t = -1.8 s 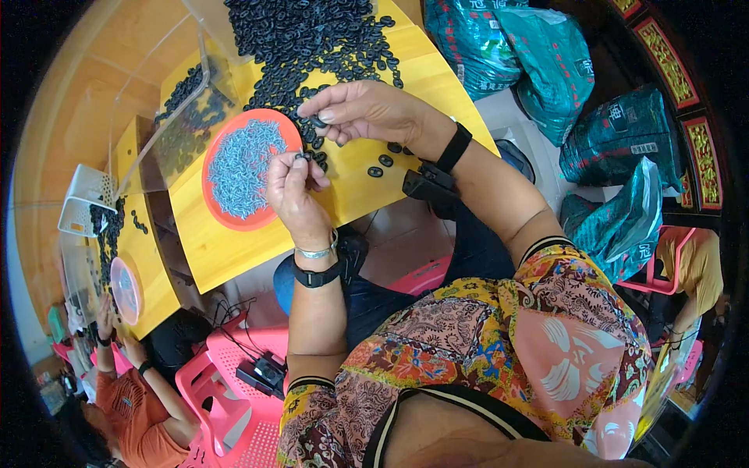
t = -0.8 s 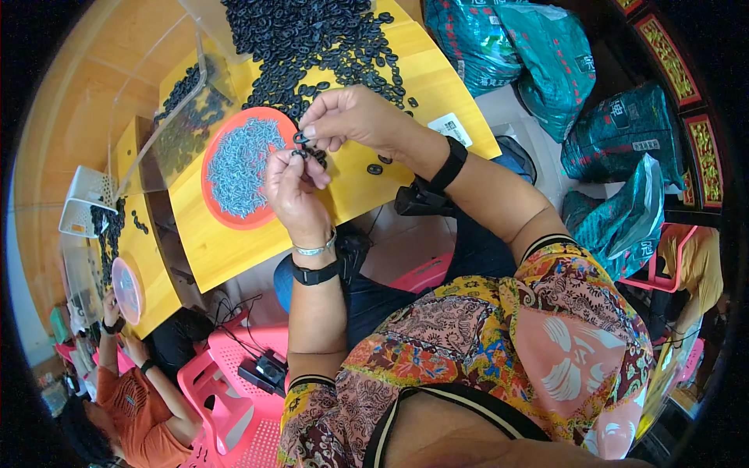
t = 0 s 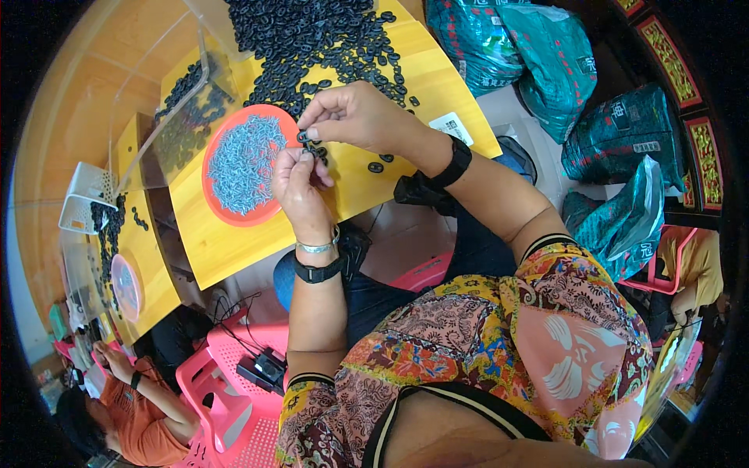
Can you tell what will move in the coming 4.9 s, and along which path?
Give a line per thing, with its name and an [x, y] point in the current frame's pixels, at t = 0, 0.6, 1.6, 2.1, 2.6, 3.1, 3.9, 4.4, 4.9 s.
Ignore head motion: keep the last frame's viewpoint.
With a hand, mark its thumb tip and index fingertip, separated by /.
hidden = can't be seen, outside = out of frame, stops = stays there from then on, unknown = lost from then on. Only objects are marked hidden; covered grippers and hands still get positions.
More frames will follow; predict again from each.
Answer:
black oval plastic piece: [304, 137] [304, 144] [302, 140] [299, 147] [299, 155] [332, 143] hidden hidden hidden
left hand: [305, 152]/[311, 158] [302, 152]/[308, 157] [300, 152]/[296, 141] [301, 159]/[291, 146] [299, 162]/[292, 154] [313, 151]/[316, 147] [278, 149]/[289, 152] [279, 149]/[289, 150] [286, 145]/[295, 148]
right hand: [312, 137]/[306, 131] [311, 146]/[306, 139] [315, 153]/[302, 137] [314, 159]/[298, 145] [311, 163]/[299, 153] [336, 147]/[328, 139] [330, 79]/[323, 76] [340, 86]/[336, 87] [338, 103]/[332, 100]

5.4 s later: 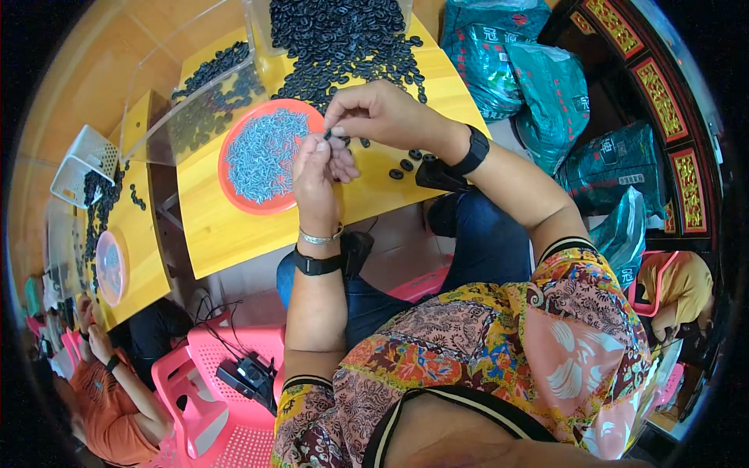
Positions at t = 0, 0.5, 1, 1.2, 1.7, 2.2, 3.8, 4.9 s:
black oval plastic piece: [328, 135] [339, 143] [326, 148] [336, 152] [336, 147] [333, 145] [339, 146] [330, 148]
small metal pin: hidden hidden hidden hidden hidden [288, 129] [341, 140] [329, 143]
left hand: [321, 140]/[337, 143] [338, 145]/[344, 149] [325, 151]/[332, 154] [329, 155]/[336, 158] [335, 150]/[340, 155] [332, 150]/[339, 155] [337, 148]/[342, 157] [326, 148]/[333, 153]
right hand: [337, 134]/[333, 129] [351, 143]/[351, 139] [320, 130]/[323, 129] [295, 145]/[292, 141] [288, 139]/[286, 136] [291, 131]/[286, 127] [347, 139]/[349, 137] [340, 143]/[335, 139]

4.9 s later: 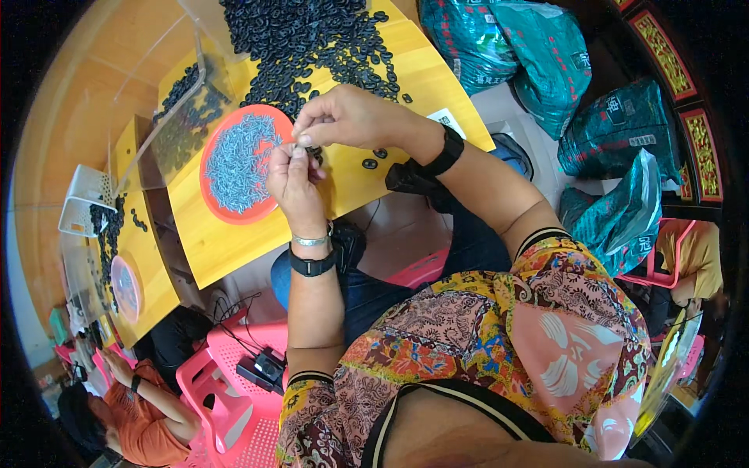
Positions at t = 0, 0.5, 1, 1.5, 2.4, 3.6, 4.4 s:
black oval plastic piece: [301, 147] [284, 149] [283, 148] [299, 148] [310, 147] hidden hidden
black oval plastic piece: [369, 164] [369, 164] [345, 146] [318, 128] [312, 138] stops
left hand: [297, 148]/[305, 152] [281, 151]/[289, 153] [277, 151]/[285, 153] [294, 149]/[302, 152] [307, 148]/[313, 153] [301, 146]/[308, 152] [309, 150]/[296, 141]
right hand: [307, 141]/[304, 138] [362, 136]/[362, 127] [363, 159]/[362, 148] [323, 125]/[313, 125] [317, 137]/[306, 132] [316, 147]/[298, 131] [321, 150]/[299, 134]

